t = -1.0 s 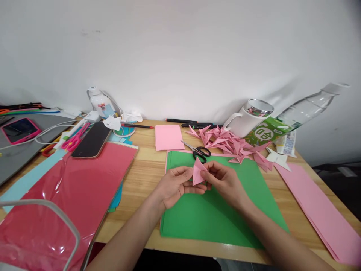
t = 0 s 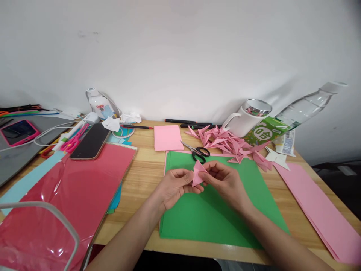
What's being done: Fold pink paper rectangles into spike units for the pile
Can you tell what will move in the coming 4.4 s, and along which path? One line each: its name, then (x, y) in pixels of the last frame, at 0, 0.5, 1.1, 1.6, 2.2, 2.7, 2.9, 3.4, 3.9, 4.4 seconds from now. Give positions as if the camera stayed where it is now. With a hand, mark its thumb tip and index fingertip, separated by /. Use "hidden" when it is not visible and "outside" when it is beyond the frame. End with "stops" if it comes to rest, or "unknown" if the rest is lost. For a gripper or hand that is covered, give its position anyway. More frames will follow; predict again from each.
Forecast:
left hand: (199, 174)/(198, 180) (201, 177)/(195, 182) (205, 178)/(198, 183) (200, 171)/(197, 183) (203, 174)/(199, 182) (201, 172)/(196, 170) (200, 171)/(196, 171) (200, 174)/(198, 172) (193, 171)/(192, 165) (202, 174)/(195, 177)
right hand: (200, 175)/(202, 173) (198, 175)/(203, 177) (199, 175)/(205, 178) (199, 174)/(201, 174) (199, 175)/(203, 173) (204, 172)/(199, 169) (200, 176)/(196, 171) (200, 173)/(198, 171) (205, 168)/(204, 164) (201, 178)/(200, 171)

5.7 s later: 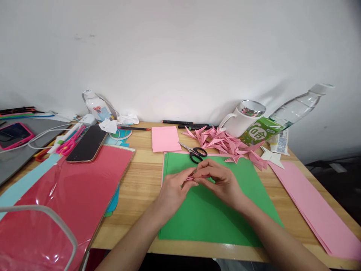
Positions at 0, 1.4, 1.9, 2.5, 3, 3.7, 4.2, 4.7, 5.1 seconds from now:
folded pink paper spike: (190, 178) (197, 170) (197, 174) (197, 172) (194, 176) (191, 177) stops
left hand: (196, 182)/(200, 172) (194, 171)/(194, 172) (199, 175)/(196, 178) (197, 173)/(195, 177) (200, 175)/(198, 179) (201, 176)/(195, 177) (200, 177)/(193, 176) (199, 173)/(197, 178) (198, 173)/(192, 178)
right hand: (197, 179)/(193, 179) (207, 170)/(202, 164) (201, 176)/(206, 168) (208, 170)/(202, 163) (200, 175)/(199, 171) (198, 176)/(197, 179) (198, 176)/(197, 180) (197, 175)/(200, 173) (195, 176)/(196, 174)

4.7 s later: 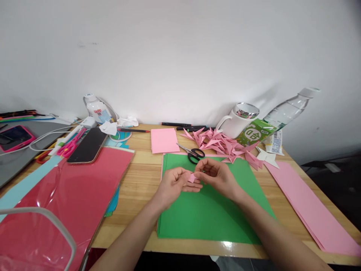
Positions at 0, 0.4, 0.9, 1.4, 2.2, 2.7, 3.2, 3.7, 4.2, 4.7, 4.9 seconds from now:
folded pink paper spike: (192, 178) (191, 178) (189, 170) hidden hidden hidden hidden hidden hidden hidden hidden
small pink paper sheet: (164, 141) (164, 141) (164, 141) (164, 141) (163, 138) (154, 120) (197, 161) (189, 172) (190, 173) (188, 176) (180, 160)
left hand: (197, 172)/(195, 177) (196, 172)/(190, 178) (187, 166)/(186, 170) (158, 157)/(166, 149) (154, 151)/(158, 147) (151, 141)/(151, 142) (170, 153)/(176, 143) (182, 167)/(185, 165) (177, 161)/(186, 158) (193, 181)/(190, 180) (186, 162)/(184, 160)
right hand: (195, 174)/(198, 172) (193, 175)/(194, 173) (196, 169)/(202, 177) (220, 147)/(215, 150) (193, 169)/(191, 157) (200, 161)/(194, 156) (202, 161)/(200, 164) (208, 166)/(191, 163) (195, 170)/(192, 165) (196, 169)/(196, 158) (206, 156)/(198, 152)

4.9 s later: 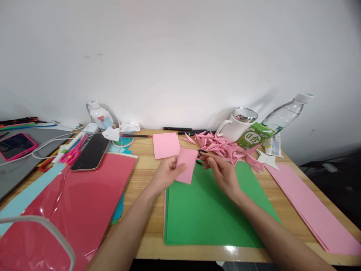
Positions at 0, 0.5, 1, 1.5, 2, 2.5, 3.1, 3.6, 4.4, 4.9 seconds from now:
small pink paper sheet: (186, 165) (161, 149) (171, 155) (177, 157) (178, 157) (177, 158) (176, 157) (175, 160) stops
left hand: (191, 167)/(188, 165) (166, 148)/(166, 145) (180, 158)/(177, 155) (177, 155)/(174, 154) (179, 156)/(175, 153) (179, 156)/(173, 153) (178, 156)/(173, 153) (173, 153)/(169, 149) (169, 151)/(166, 149) (168, 150)/(167, 152)
right hand: (210, 160)/(201, 156) (202, 159)/(198, 152) (183, 166)/(183, 162) (189, 165)/(188, 165) (191, 164)/(189, 167) (191, 163)/(189, 167) (191, 164)/(189, 167) (191, 165)/(189, 169) (191, 165)/(190, 168) (191, 164)/(193, 167)

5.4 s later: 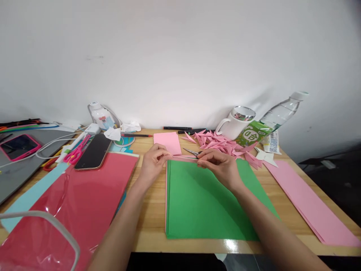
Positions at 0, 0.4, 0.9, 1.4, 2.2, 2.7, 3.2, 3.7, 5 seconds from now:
small pink paper sheet: (182, 158) (190, 186) (189, 188) (189, 187) (191, 186) (191, 187) (191, 186) (185, 184) (179, 156)
black-handled scissors: (196, 154) (196, 154) (196, 154) (196, 154) (196, 154) (196, 154) (196, 154) (197, 156) (205, 159)
left hand: (174, 156)/(173, 159) (175, 196)/(182, 195) (178, 198)/(179, 198) (181, 195)/(189, 188) (178, 191)/(185, 189) (176, 194)/(186, 190) (181, 182)/(178, 187) (182, 179)/(178, 182) (188, 158)/(189, 161)
right hand: (200, 162)/(202, 164) (216, 196)/(205, 197) (205, 196)/(199, 197) (199, 194)/(191, 186) (209, 192)/(201, 187) (212, 192)/(205, 189) (210, 192)/(206, 193) (207, 158)/(200, 154) (197, 164)/(195, 155)

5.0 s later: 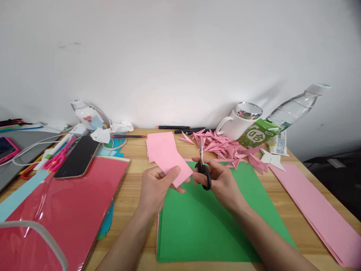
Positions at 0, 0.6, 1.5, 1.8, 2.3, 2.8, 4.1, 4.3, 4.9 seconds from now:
small pink paper sheet: (173, 165) (155, 154) (159, 156) (172, 165) (174, 165) (176, 167) (158, 159) stops
black-handled scissors: (203, 166) (192, 184) (198, 176) (207, 171) (208, 171) (208, 169) (192, 188) stops
left hand: (183, 168)/(184, 171) (169, 163)/(168, 161) (174, 166)/(173, 162) (186, 172)/(185, 169) (186, 171)/(187, 171) (193, 176)/(193, 176) (177, 171)/(176, 169) stops
right hand: (193, 175)/(192, 162) (193, 197)/(180, 181) (190, 186)/(188, 173) (193, 183)/(198, 166) (194, 180)/(199, 166) (194, 178)/(198, 166) (188, 205)/(179, 186) (188, 204)/(179, 186) (186, 203)/(184, 192)

